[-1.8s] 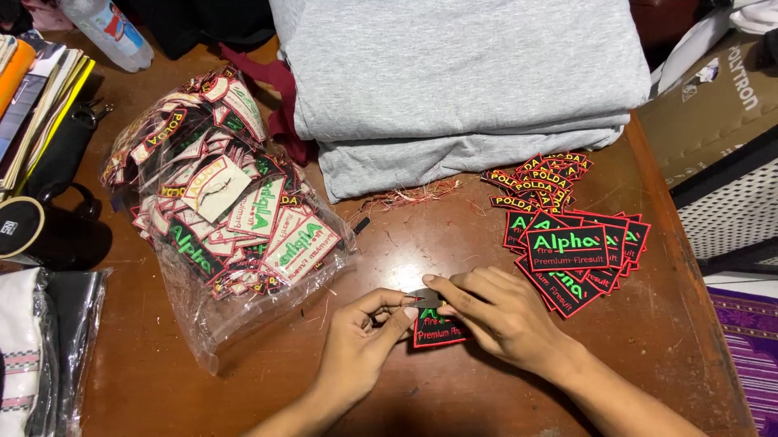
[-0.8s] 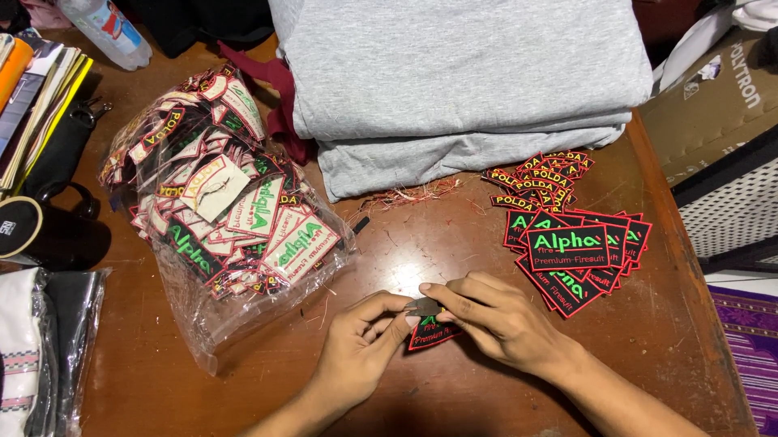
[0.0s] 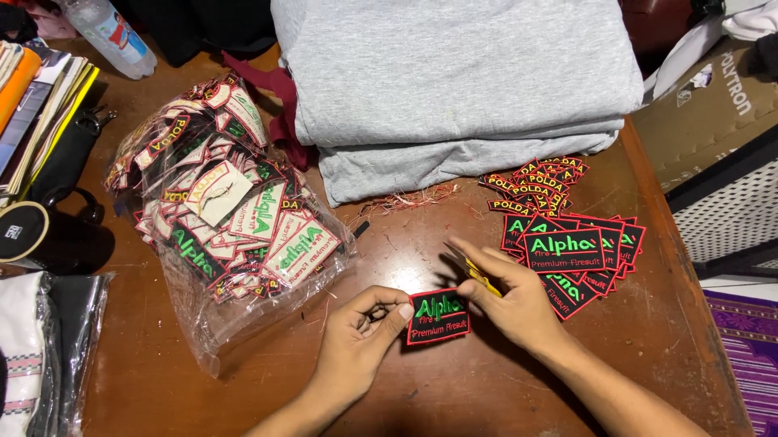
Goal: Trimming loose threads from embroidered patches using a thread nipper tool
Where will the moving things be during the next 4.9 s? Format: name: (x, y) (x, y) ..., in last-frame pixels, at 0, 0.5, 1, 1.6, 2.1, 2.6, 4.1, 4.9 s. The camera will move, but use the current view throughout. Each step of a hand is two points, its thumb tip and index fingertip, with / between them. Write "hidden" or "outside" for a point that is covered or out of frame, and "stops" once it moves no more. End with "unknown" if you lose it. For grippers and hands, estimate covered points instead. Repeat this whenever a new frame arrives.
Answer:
black Alpha embroidered patches with red border: (438, 317) (431, 310) (427, 319) (436, 306) (438, 298) (427, 284) (389, 320) (390, 330)
yellow-handled thread nipper: (474, 272) (472, 284) (468, 290) (477, 278) (481, 274) (480, 267) (467, 288) (449, 284)
left hand: (410, 312)/(412, 309) (398, 300)/(401, 302) (370, 278)/(402, 295) (385, 285)/(389, 302) (394, 292)/(394, 303) (412, 311)/(416, 288) (416, 311)/(415, 311) (400, 300)/(410, 298)
right hand: (458, 283)/(451, 239) (446, 296)/(446, 287) (442, 304)/(440, 295) (452, 288)/(450, 280) (456, 283)/(455, 275) (454, 281)/(460, 279) (445, 295)/(448, 299) (451, 298)/(445, 272)

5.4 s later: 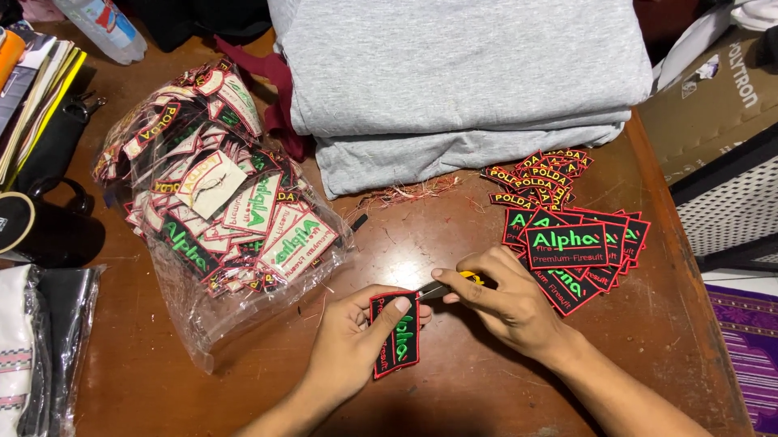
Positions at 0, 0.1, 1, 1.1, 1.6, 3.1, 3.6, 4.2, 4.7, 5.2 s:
black Alpha embroidered patches with red border: (395, 333) (396, 333) (397, 334) (397, 334) (398, 333) (382, 320) (383, 320) (384, 320) (388, 318) (391, 321)
yellow-handled thread nipper: (452, 284) (452, 284) (450, 288) (451, 288) (452, 290) (440, 300) (439, 301) (438, 298) (445, 294) (440, 299)
left hand: (407, 303)/(418, 301) (407, 304)/(418, 300) (407, 307)/(421, 304) (408, 309)/(419, 304) (409, 310)/(422, 305) (412, 310)/(416, 310) (412, 312)/(416, 307) (414, 310)/(416, 309) (399, 302)/(401, 302) (410, 312)/(414, 311)
right hand: (449, 297)/(437, 273) (452, 297)/(437, 273) (454, 299)/(440, 278) (454, 299)/(440, 278) (451, 301)/(439, 279) (446, 311)/(427, 292) (446, 311)/(426, 293) (444, 305)/(426, 294) (447, 301)/(429, 284) (444, 309)/(427, 290)

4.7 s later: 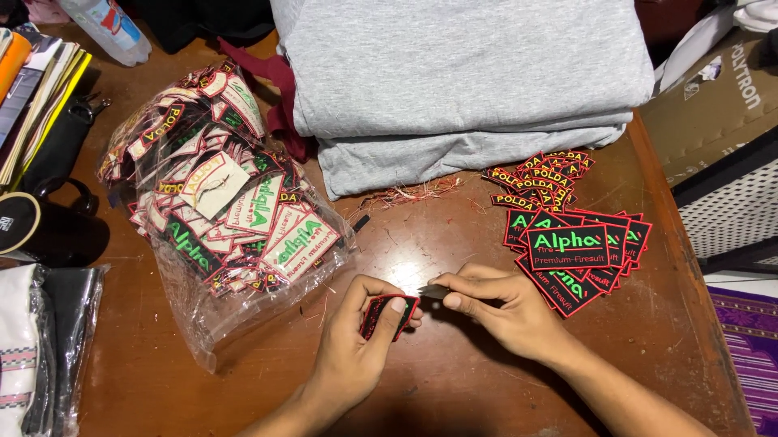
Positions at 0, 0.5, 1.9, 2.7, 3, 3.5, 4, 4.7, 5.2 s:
black Alpha embroidered patches with red border: (388, 318) (391, 321) (395, 322) (394, 322) (393, 322) (394, 322) (404, 329) (404, 331) (403, 337)
left hand: (399, 302)/(401, 302) (410, 311)/(414, 311) (410, 311)/(411, 312) (411, 312)/(411, 315) (409, 310)/(409, 313) (408, 309)/(412, 309) (394, 297)/(411, 279) (394, 294)/(406, 297) (396, 294)/(404, 309)
right hand: (447, 302)/(430, 284) (444, 309)/(427, 290) (439, 308)/(421, 298) (440, 313)/(423, 294) (440, 314)/(422, 295) (447, 295)/(433, 269) (438, 307)/(431, 277) stops

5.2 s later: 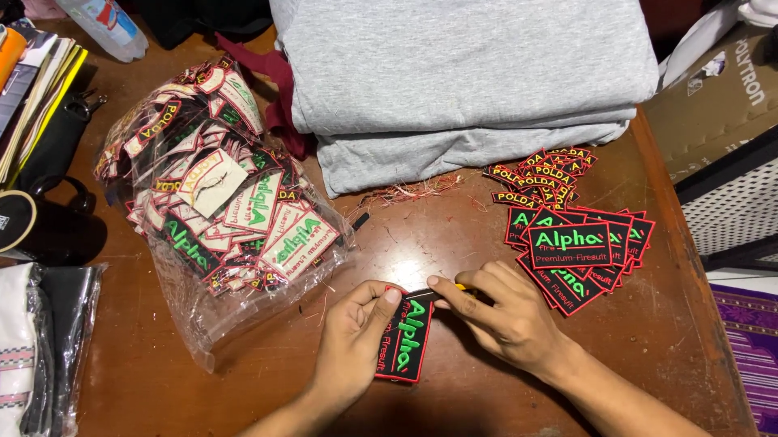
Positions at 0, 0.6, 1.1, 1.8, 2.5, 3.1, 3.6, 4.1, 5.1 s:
black Alpha embroidered patches with red border: (404, 337) (404, 335) (407, 333) (409, 330) (418, 335) (440, 331) (449, 330) (415, 283) (422, 287)
yellow-handled thread nipper: (440, 291) (441, 292) (440, 289) (453, 304) (468, 298) (468, 292) (465, 297) (450, 276) (453, 281)
left hand: (397, 293)/(405, 308) (397, 297)/(407, 307) (397, 297)/(407, 305) (405, 297)/(411, 299) (405, 298)/(410, 313) (410, 304)/(423, 312) (441, 352)/(438, 320) (393, 291)/(392, 288) (402, 301)/(419, 281)
right hand: (445, 308)/(433, 282) (446, 309)/(433, 283) (444, 300)/(433, 279) (435, 315)/(437, 313) (439, 308)/(445, 311) (452, 306)/(445, 300) (455, 308)/(444, 298) (452, 293)/(446, 259) (461, 298)/(441, 278)

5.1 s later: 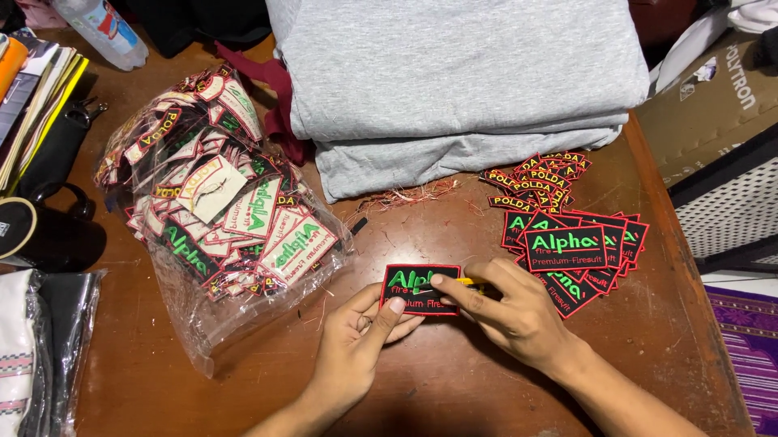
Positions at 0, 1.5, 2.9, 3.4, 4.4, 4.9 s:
black Alpha embroidered patches with red border: (419, 290) (414, 287) (414, 286) (414, 288) (394, 274) (398, 279)
left hand: (399, 304)/(416, 284) (389, 300)/(405, 284) (392, 297)/(406, 281) (392, 296)/(406, 281) (384, 300)/(397, 278) (397, 308)/(404, 280)
right hand: (458, 301)/(438, 281) (468, 303)/(442, 288) (460, 306)/(436, 291) (455, 298)/(447, 269) (443, 306)/(439, 274) (439, 310)/(436, 278)

